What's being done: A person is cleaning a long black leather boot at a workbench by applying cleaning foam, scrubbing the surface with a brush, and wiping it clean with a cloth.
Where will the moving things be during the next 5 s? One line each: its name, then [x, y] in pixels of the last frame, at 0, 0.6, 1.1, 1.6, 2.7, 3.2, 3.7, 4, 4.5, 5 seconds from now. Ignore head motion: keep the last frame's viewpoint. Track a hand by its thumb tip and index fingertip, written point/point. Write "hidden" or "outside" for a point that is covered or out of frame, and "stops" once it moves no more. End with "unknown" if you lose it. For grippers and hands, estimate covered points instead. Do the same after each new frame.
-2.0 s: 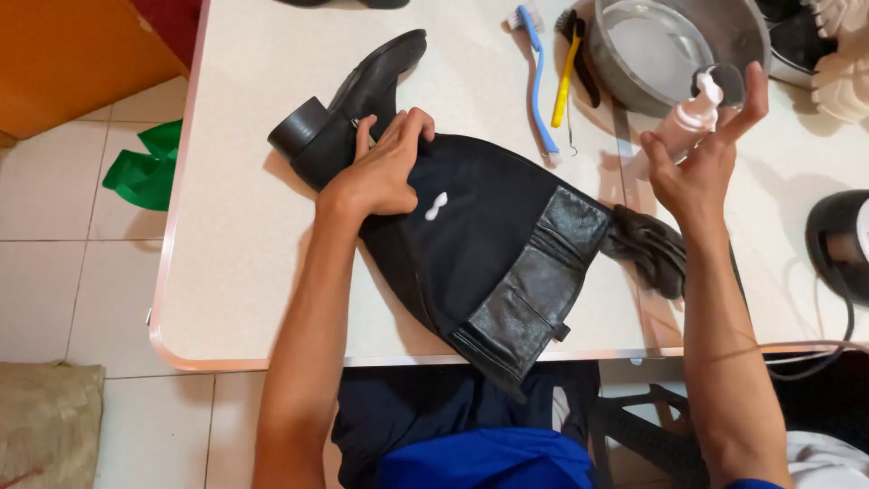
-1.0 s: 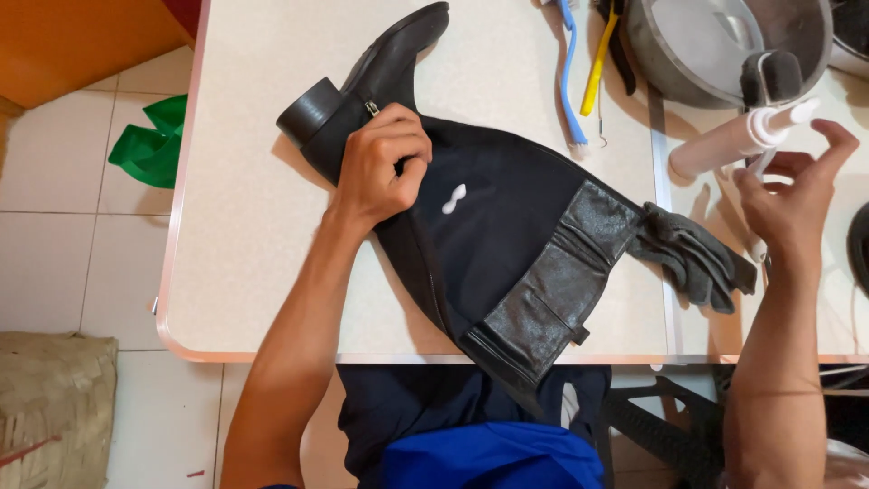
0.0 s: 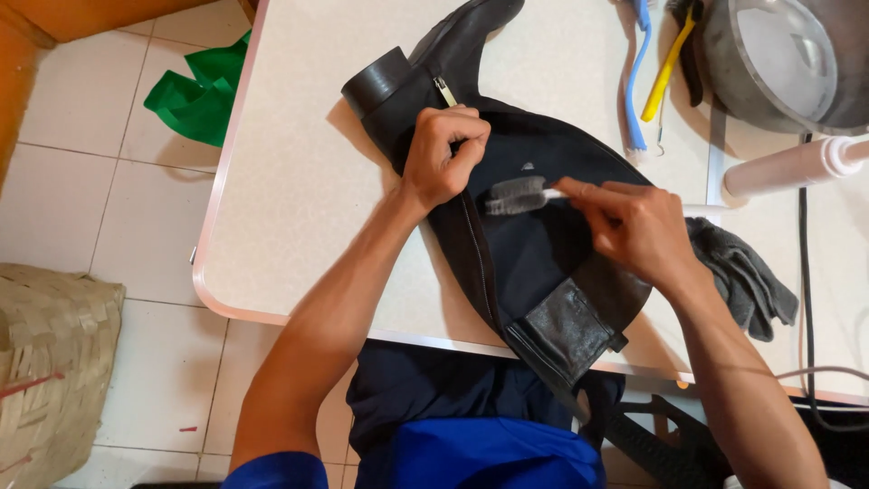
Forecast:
long black leather boot: [516, 217] [515, 209] [516, 209] [515, 215] [510, 193] [513, 187] [515, 191] [512, 196] [518, 197] [519, 195]
white-handled scrub brush with grey bristles: [591, 198] [616, 164] [609, 166] [606, 194] hidden hidden [741, 95] [606, 160] [612, 149] [622, 149]
left hand: [482, 139]/[455, 168] [484, 140]/[457, 167] [483, 140]/[456, 168] [485, 139]/[457, 167] [484, 135]/[455, 158] [486, 136]/[458, 156] [481, 136]/[460, 150] [489, 144]/[464, 149] [486, 166]/[467, 174] [491, 166]/[481, 175]
right hand: [589, 197]/[564, 181] [618, 166]/[584, 149] [605, 170]/[573, 157] [608, 197]/[568, 187] unknown

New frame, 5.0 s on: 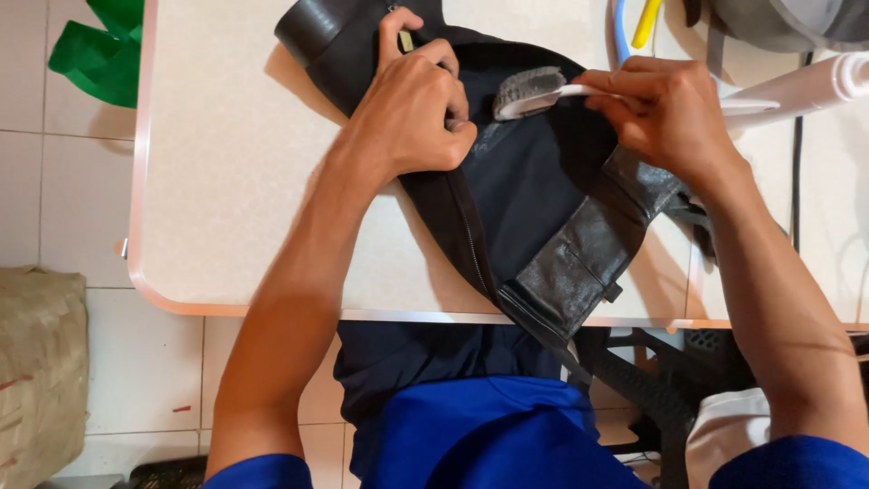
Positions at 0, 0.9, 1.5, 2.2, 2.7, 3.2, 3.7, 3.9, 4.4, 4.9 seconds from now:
long black leather boot: [496, 156] [507, 165] [514, 161] [506, 159] [501, 161] [500, 161] [498, 164] [497, 161] stops
white-handled scrub brush with grey bristles: [611, 94] [688, 17] [631, 73] [634, 114] [619, 102] [591, 124] [582, 131] [608, 125] [636, 109] [647, 105]
left hand: [461, 125]/[450, 136] [660, 278]/[714, 202] [521, 200]/[526, 159] [475, 118]/[487, 105] [446, 123]/[496, 98] [442, 128]/[499, 49] [448, 124]/[506, 38] [444, 123]/[507, 39] [447, 128]/[497, 71] [450, 123]/[499, 69]
right hand: [591, 96]/[581, 76] outside/[671, 25] [617, 81]/[611, 63] [637, 117]/[590, 94] [632, 110]/[566, 83] [613, 137]/[543, 109] [604, 137]/[535, 113] [623, 127]/[564, 105] [625, 93]/[592, 85] [678, 113]/[605, 79]

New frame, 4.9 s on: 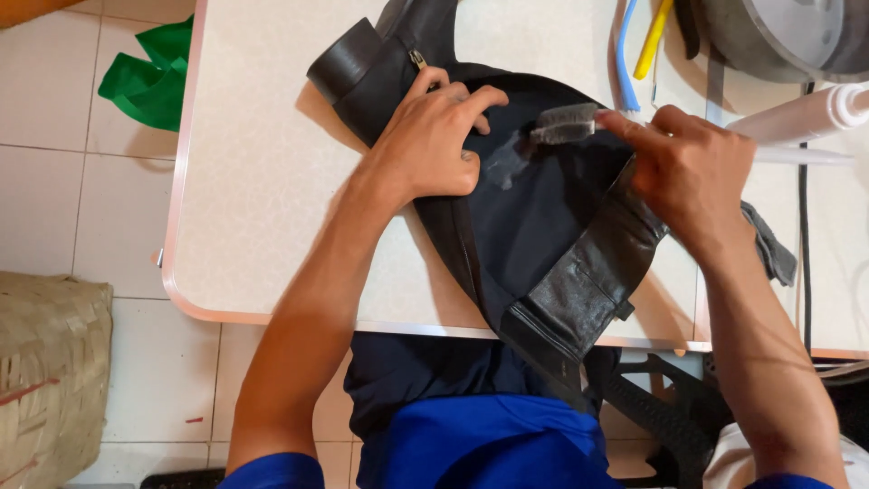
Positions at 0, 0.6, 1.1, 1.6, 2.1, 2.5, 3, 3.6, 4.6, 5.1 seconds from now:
white-handled scrub brush with grey bristles: [645, 136] [618, 147] [608, 128] [616, 114] [617, 120] [581, 150] [596, 139] [586, 153] stops
left hand: [459, 151]/[504, 103] [458, 155]/[503, 103] [459, 155]/[506, 94] [460, 151]/[509, 86] [459, 141]/[513, 73] [455, 126]/[507, 71] stops
right hand: [675, 144]/[604, 112] [572, 159]/[576, 127] [622, 136]/[561, 108] [641, 117]/[573, 95] [638, 124]/[571, 99] [602, 149]/[532, 142] [616, 140]/[544, 127] [603, 156]/[532, 138] [600, 157]/[535, 138] [601, 147]/[539, 136]

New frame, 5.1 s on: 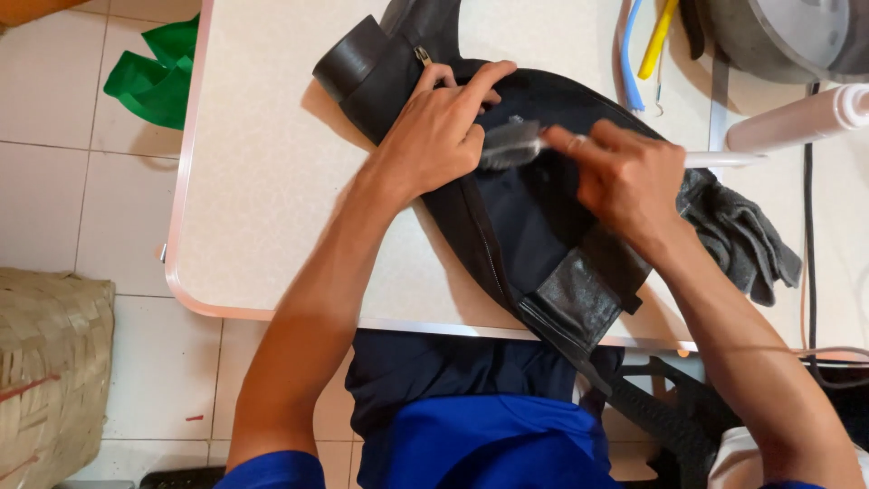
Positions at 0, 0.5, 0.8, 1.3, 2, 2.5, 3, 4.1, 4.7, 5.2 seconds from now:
white-handled scrub brush with grey bristles: [595, 149] [621, 158] [623, 158] [618, 140] [656, 121] [682, 129] [663, 119] [621, 157] [649, 147] [646, 140]
right hand: [609, 144]/[546, 132] [633, 155]/[564, 143] [618, 168]/[544, 152] [598, 136]/[531, 131] [627, 126]/[569, 105] [652, 143]/[590, 116] [632, 136]/[574, 103] [605, 168]/[541, 142] [630, 149]/[575, 122] [623, 133]/[572, 111]

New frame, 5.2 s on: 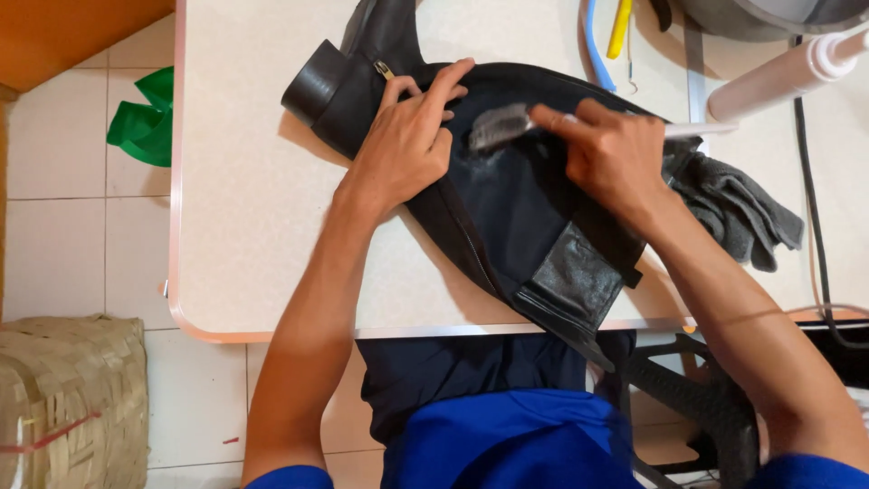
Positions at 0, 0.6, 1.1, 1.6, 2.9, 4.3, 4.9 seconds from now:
white-handled scrub brush with grey bristles: [581, 126] [642, 113] outside [832, 144] stops
dark grey cloth: [739, 208] [739, 208] [739, 208] [739, 208] [526, 110] [513, 142] [540, 118]
right hand: [592, 114]/[538, 101] [650, 113]/[592, 86] outside [841, 101]/outside [522, 114]/[512, 88] [529, 161]/[512, 126] [545, 117]/[544, 107]

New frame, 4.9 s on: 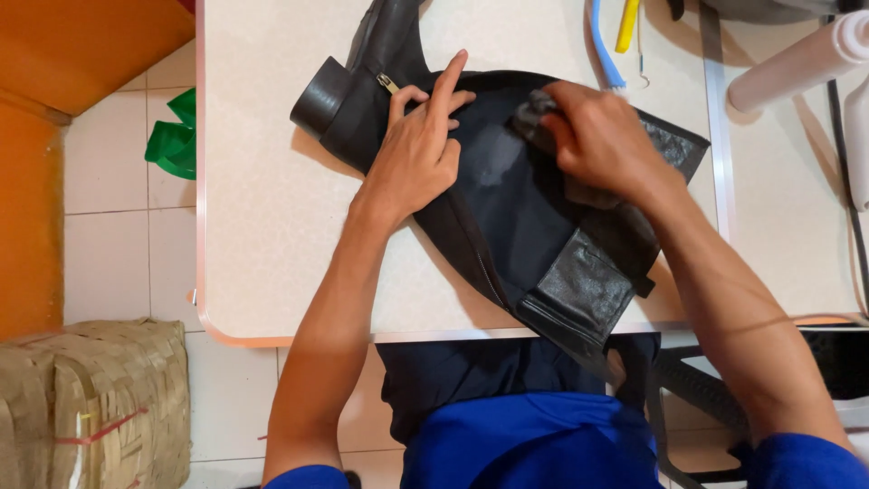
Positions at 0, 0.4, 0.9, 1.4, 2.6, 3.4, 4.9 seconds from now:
dark grey cloth: [543, 122] [525, 110] [520, 174] [524, 133] [525, 174] [524, 143] [512, 147]
right hand: [550, 121]/[549, 111] [522, 110]/[521, 95] [545, 171]/[492, 181] [554, 124]/[499, 126] [547, 177]/[499, 192] [563, 140]/[504, 132] [570, 141]/[501, 139]

